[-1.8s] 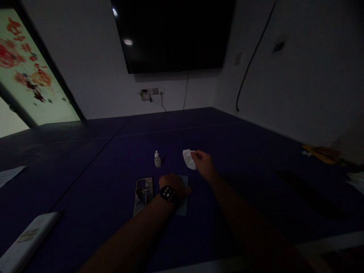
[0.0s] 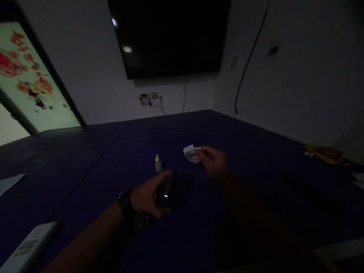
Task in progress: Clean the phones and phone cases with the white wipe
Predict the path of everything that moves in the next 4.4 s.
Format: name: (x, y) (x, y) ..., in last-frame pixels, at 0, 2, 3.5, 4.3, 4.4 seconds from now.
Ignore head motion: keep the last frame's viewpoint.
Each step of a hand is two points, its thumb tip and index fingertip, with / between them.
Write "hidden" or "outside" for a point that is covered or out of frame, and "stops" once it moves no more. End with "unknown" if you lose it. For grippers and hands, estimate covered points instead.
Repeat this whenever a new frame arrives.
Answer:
white wipe: (191, 154) (166, 203) (194, 166) stops
blue smartphone: (167, 191) (163, 212) hidden (183, 202) (183, 201)
left hand: (169, 218)/(178, 177) (171, 238)/(180, 201) unknown
right hand: (194, 150)/(191, 152) (174, 210)/(165, 209) (196, 159)/(198, 167) stops

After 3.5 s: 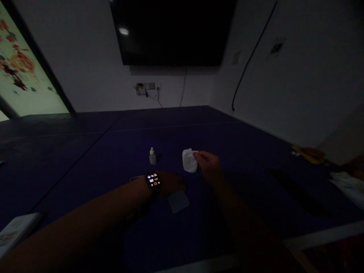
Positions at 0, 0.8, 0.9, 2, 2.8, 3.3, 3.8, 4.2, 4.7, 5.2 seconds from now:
white wipe: (189, 160) (188, 161) (188, 161) (188, 163) (188, 162) (192, 159) (184, 167) (170, 168) (168, 171) (166, 174)
blue smartphone: hidden (176, 195) (176, 194) (174, 196) (176, 192) (171, 190) (172, 195) (172, 196) (171, 198) (170, 200)
right hand: (193, 154)/(193, 162) (191, 155)/(190, 161) (191, 155)/(190, 162) (190, 156)/(189, 163) (190, 156)/(190, 163) (195, 152)/(194, 158) (185, 161)/(184, 166) (175, 168)/(171, 169) (170, 181)/(164, 181) (171, 186)/(162, 185)

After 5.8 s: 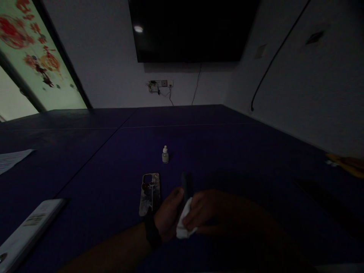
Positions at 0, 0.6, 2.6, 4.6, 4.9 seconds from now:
white wipe: (185, 221) (196, 203) (208, 158) (190, 191) (191, 196)
left hand: (185, 189)/(191, 197) (183, 183)/(190, 193) (184, 217)/(210, 205) unknown
right hand: (194, 230)/(179, 234) (203, 204)/(195, 203) (212, 151)/(210, 157) (204, 224)/(186, 195) (199, 217)/(185, 205)

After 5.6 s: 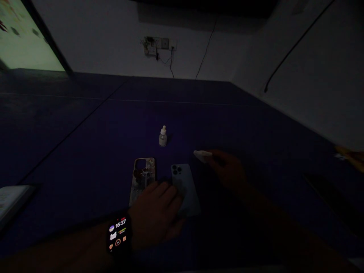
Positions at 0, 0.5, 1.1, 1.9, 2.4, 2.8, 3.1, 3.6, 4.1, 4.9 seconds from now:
white wipe: (202, 155) (195, 153) (186, 173) (187, 170) (190, 162) (187, 163) (187, 163) (184, 175) (188, 170) (175, 165)
left hand: (183, 218)/(181, 201) (179, 229)/(170, 191) (180, 222)/(173, 185) stops
right hand: (205, 157)/(201, 155) (198, 153)/(194, 152) (190, 182)/(182, 181) (191, 183)/(183, 182) (192, 175)/(182, 173) (191, 173)/(182, 172) (190, 175)/(180, 173) (190, 184)/(181, 184) (191, 182)/(183, 183) (181, 179)/(170, 171)

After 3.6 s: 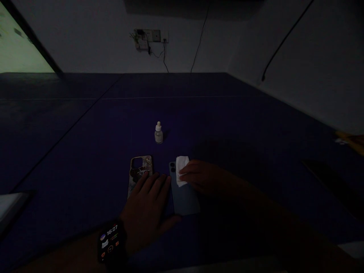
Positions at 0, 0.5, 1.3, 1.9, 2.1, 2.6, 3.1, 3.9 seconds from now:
white wipe: (182, 171) (186, 165) (172, 161) (175, 167) (178, 164) (176, 189) (182, 183) (186, 202)
right hand: (189, 179)/(179, 180) (190, 178)/(181, 179) (179, 175)/(168, 168) (185, 189)/(172, 178) (187, 193)/(174, 178) (189, 216)/(175, 196) (192, 209)/(175, 198) (188, 196)/(189, 199)

